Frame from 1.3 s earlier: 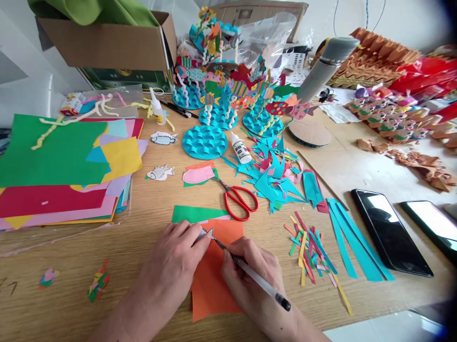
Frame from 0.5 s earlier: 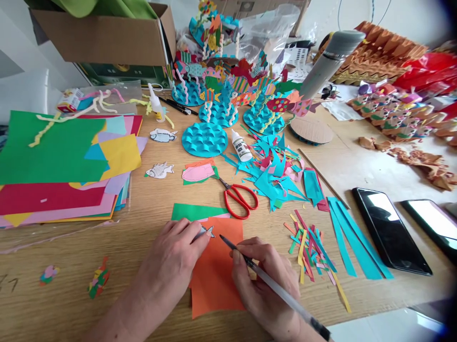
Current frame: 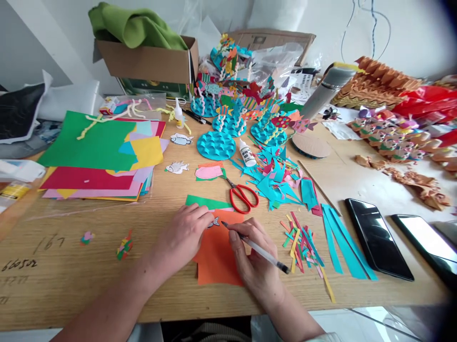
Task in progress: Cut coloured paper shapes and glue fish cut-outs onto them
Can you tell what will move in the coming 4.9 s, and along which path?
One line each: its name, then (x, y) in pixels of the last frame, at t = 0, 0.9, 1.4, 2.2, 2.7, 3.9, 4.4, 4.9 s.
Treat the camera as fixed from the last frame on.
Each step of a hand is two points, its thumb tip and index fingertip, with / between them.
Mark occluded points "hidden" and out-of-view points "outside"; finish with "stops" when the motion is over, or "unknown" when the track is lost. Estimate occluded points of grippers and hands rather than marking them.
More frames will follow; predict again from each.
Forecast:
clear pen with black tip and cap: (255, 247) (223, 247) (221, 246) (224, 247) (226, 237) (223, 258) (226, 260) (228, 257)
left hand: (205, 222)/(212, 228) (197, 225)/(210, 233) (198, 223)/(210, 233) (192, 224)/(210, 231) (195, 225)/(212, 231) (201, 223)/(209, 231) unknown
right hand: (233, 235)/(227, 233) (212, 242)/(207, 243) (210, 240)/(204, 242) (213, 241)/(210, 247) (213, 233)/(212, 239) (215, 250)/(208, 255) (218, 253)/(210, 250) (220, 250)/(213, 246)

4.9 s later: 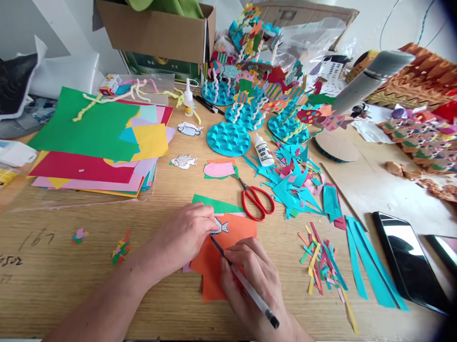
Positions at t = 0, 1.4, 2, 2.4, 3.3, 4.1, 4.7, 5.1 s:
clear pen with black tip and cap: (242, 278) (254, 270) (268, 268) (241, 253) (247, 252) (221, 212) (218, 217) (215, 217)
left hand: (213, 226)/(221, 235) (213, 229)/(221, 235) (215, 228)/(220, 235) (211, 228)/(218, 236) (216, 254)/(222, 232) (220, 260)/(224, 241) (218, 264)/(225, 250) (217, 263)/(226, 248)
right hand: (231, 265)/(225, 264) (238, 258)/(236, 259) (250, 253)/(241, 238) (242, 246)/(226, 237) (241, 244)/(225, 236) (202, 212)/(208, 222) (198, 218)/(208, 229) (196, 218)/(206, 229)

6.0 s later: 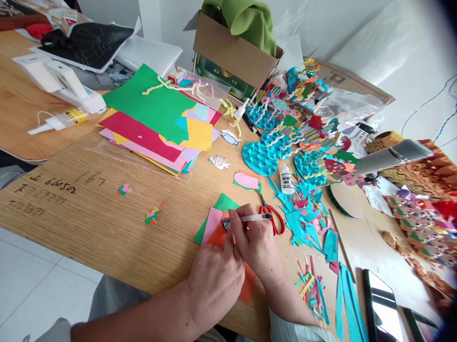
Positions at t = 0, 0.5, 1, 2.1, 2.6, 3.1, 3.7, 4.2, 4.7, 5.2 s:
left hand: (229, 258)/(235, 247) (227, 257)/(235, 249) (228, 258)/(235, 249) (238, 252)/(238, 236) stops
right hand: (231, 212)/(234, 224) (231, 214)/(234, 225) (232, 214)/(236, 228) (239, 206)/(240, 220) (237, 206)/(238, 219) stops

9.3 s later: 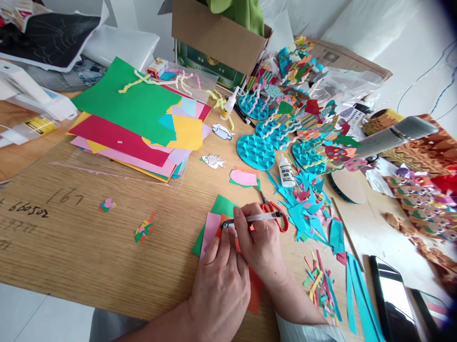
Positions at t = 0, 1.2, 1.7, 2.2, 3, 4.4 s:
clear pen with black tip and cap: (252, 219) (250, 219) (304, 223) hidden hidden (285, 219)
small white paper fish template: (228, 224) (227, 226) (240, 236) (247, 246) (242, 244) (274, 218)
left hand: (240, 260)/(240, 239) (240, 262)/(242, 238) (241, 257)/(237, 249) (231, 238)/(232, 240) (211, 238)/(228, 240) (209, 233)/(225, 221)
right hand: (237, 210)/(239, 224) (233, 215)/(236, 229) (286, 208)/(270, 202) (254, 235)/(244, 226) (253, 224)/(246, 216) (273, 216)/(276, 212)

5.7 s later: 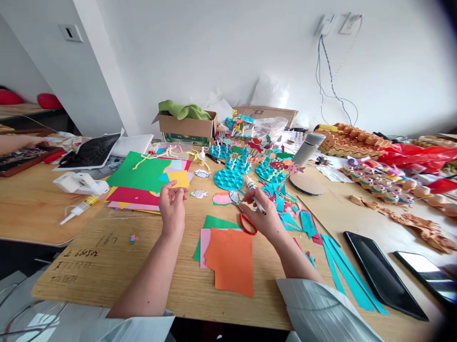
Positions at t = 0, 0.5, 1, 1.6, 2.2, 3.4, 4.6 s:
clear pen with black tip and cap: (258, 204) hidden hidden (248, 213) (246, 228) (259, 239) (266, 207)
small white paper fish template: (235, 198) (221, 170) (201, 173) stops
orange paper sheet: (231, 260) (231, 260) (231, 260) (231, 260) (230, 260) (230, 257) (230, 228)
left hand: (183, 189)/(177, 183) (178, 190)/(172, 185) (182, 190)/(177, 185) (208, 198)/(203, 194) (193, 192)/(188, 188) (209, 197)/(206, 198) (221, 222)/(221, 208)
right hand: (242, 204)/(246, 201) (231, 176)/(230, 171) (206, 176)/(206, 170) (242, 236)/(242, 229) (242, 242)/(240, 240) (248, 241)/(245, 236) (248, 206)/(252, 202)

